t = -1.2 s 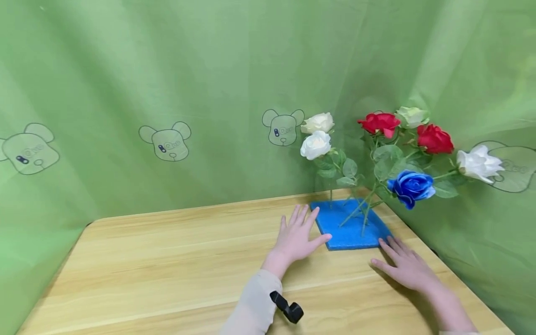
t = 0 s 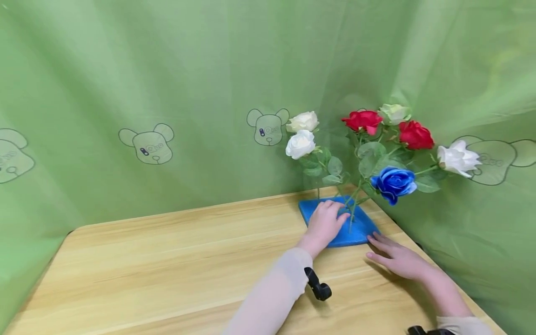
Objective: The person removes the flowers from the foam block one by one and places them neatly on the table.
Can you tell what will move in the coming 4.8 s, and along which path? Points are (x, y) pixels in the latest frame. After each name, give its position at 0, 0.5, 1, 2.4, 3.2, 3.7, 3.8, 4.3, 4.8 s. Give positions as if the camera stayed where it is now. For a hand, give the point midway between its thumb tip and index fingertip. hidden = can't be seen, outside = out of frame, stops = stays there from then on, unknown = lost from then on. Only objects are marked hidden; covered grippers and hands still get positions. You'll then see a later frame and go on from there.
red rose with leafy stem: (392, 155) (392, 156) (391, 156) (394, 149) (358, 155) (320, 163) (309, 166) (251, 176) (202, 183)
left hand: (358, 210) (350, 212) (347, 216) (344, 211) (324, 230) (296, 246) (289, 249) (247, 265) (212, 273)

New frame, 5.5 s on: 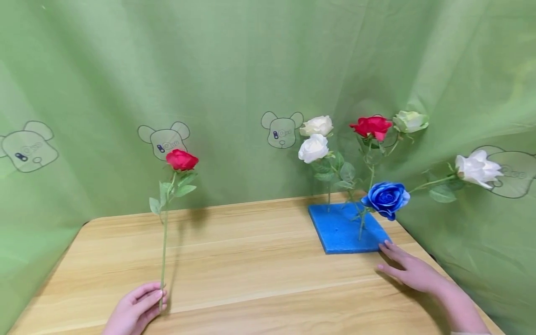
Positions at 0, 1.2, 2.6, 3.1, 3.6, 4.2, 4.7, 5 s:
red rose with leafy stem: (170, 195) hidden hidden (82, 250) stops

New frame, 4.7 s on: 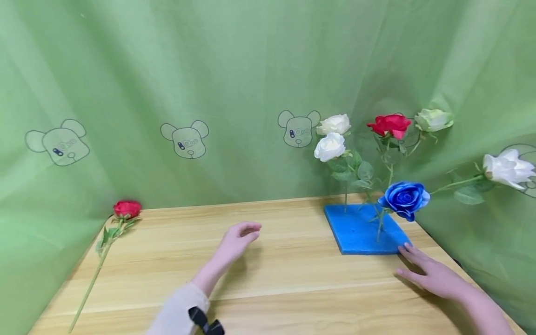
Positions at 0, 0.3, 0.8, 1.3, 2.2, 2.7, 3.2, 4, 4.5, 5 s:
left hand: (273, 228) (304, 217) (340, 211) (362, 212) (380, 224) (388, 230) (394, 233) (393, 229) (392, 226) (379, 230)

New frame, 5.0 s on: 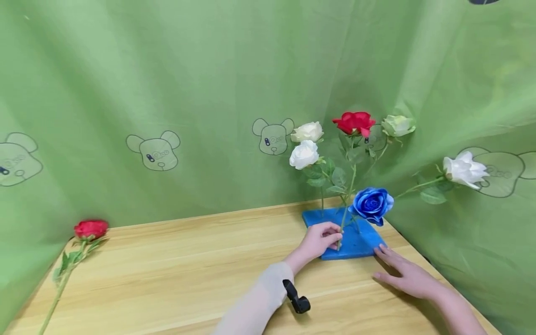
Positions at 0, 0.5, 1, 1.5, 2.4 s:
red rose with leafy stem: (354, 165) (339, 177) (339, 191) (322, 205) (256, 225)
left hand: (354, 233) (335, 248) (320, 265) (298, 282) (235, 310)

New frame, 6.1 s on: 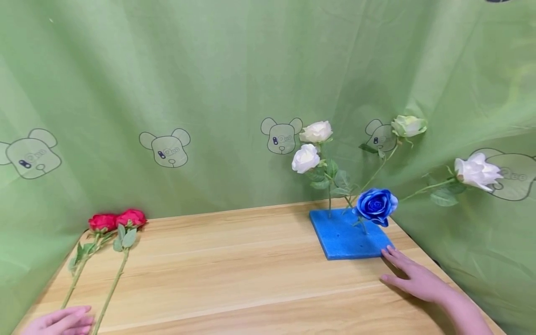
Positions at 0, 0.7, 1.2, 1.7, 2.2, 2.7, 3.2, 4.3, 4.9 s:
left hand: (107, 307) (151, 281) (192, 261) (236, 246) (278, 228) (311, 212) (338, 203) (359, 196) (357, 191)

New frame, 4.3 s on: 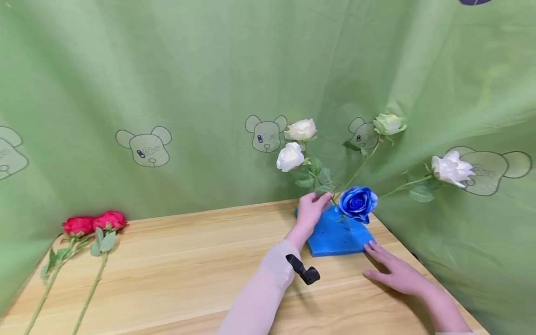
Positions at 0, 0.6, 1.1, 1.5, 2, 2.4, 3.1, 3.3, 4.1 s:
small white rose: (307, 176) (310, 174) (308, 175) (308, 174) (306, 174) (307, 173) (309, 172) (309, 172) (301, 162)
left hand: (343, 194) (340, 188) (336, 190) (340, 193) (335, 186) (336, 185) (337, 184) (336, 183) (324, 176)

